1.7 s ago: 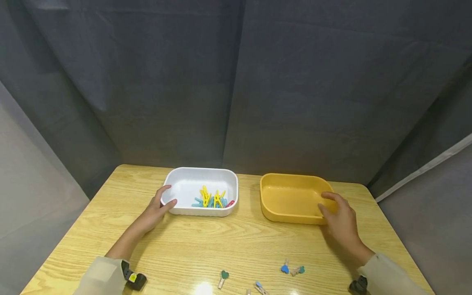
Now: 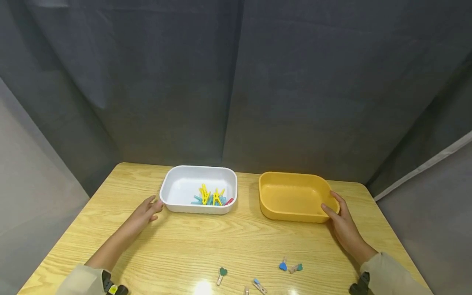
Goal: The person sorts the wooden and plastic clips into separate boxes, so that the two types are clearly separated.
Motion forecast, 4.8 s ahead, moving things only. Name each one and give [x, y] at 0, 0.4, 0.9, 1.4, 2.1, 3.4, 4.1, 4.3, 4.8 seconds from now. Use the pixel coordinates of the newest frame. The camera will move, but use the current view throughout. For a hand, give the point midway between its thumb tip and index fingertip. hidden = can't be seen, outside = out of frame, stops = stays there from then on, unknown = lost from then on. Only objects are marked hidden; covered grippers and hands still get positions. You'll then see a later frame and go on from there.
wooden clip with dark green heart: [221, 275] [221, 275] [221, 275] [221, 275] [221, 275] [227, 265] [246, 242] [251, 236] [262, 221]
left hand: [167, 197] [170, 210] [189, 230] [208, 248] [227, 262] [238, 265] [255, 241] [261, 234] [272, 218]

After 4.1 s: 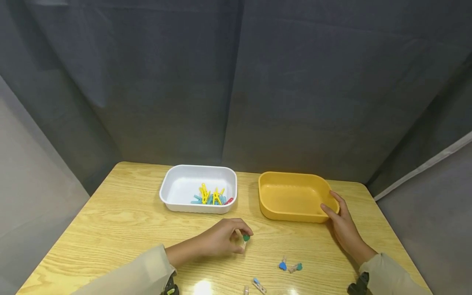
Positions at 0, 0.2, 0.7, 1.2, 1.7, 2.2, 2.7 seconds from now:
wooden clip with dark green heart: [246, 242] [251, 236] [262, 220] [272, 206] [277, 197] [279, 192] [279, 189]
left hand: [255, 240] [261, 234] [272, 218] [281, 206] [286, 196] [288, 191] [288, 186]

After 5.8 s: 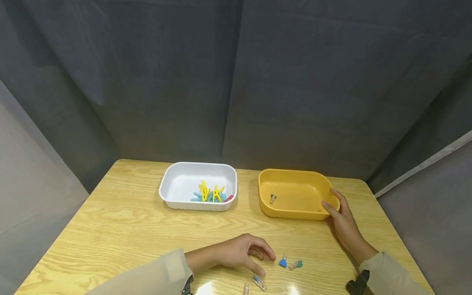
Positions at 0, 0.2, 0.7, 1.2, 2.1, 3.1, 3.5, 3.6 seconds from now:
wooden clip with light blue heart: [260, 283] [260, 283] [260, 283] [260, 282] [266, 255] [276, 205] [276, 191] [276, 189]
left hand: [275, 263] [275, 274] [272, 284] [271, 282] [277, 255] [288, 205] [288, 190] [288, 189]

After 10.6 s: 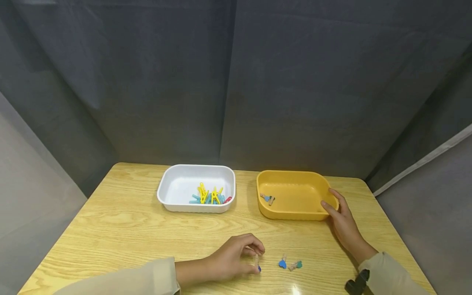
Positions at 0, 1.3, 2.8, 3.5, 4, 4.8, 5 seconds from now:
wooden clip with dark blue heart: [258, 263] [273, 217] hidden hidden [287, 209] stops
left hand: [268, 258] [283, 213] [300, 194] [302, 203] [304, 214] [298, 244] [297, 250]

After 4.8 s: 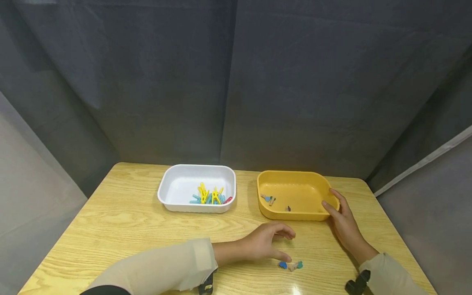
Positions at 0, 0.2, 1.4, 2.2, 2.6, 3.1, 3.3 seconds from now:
wooden clip with bright blue heart: [283, 265] [283, 264] [283, 262] [289, 241] [291, 227] [285, 203] [283, 197]
left hand: [299, 244] [297, 250] [296, 259] [301, 238] [303, 223] [297, 200] [295, 195]

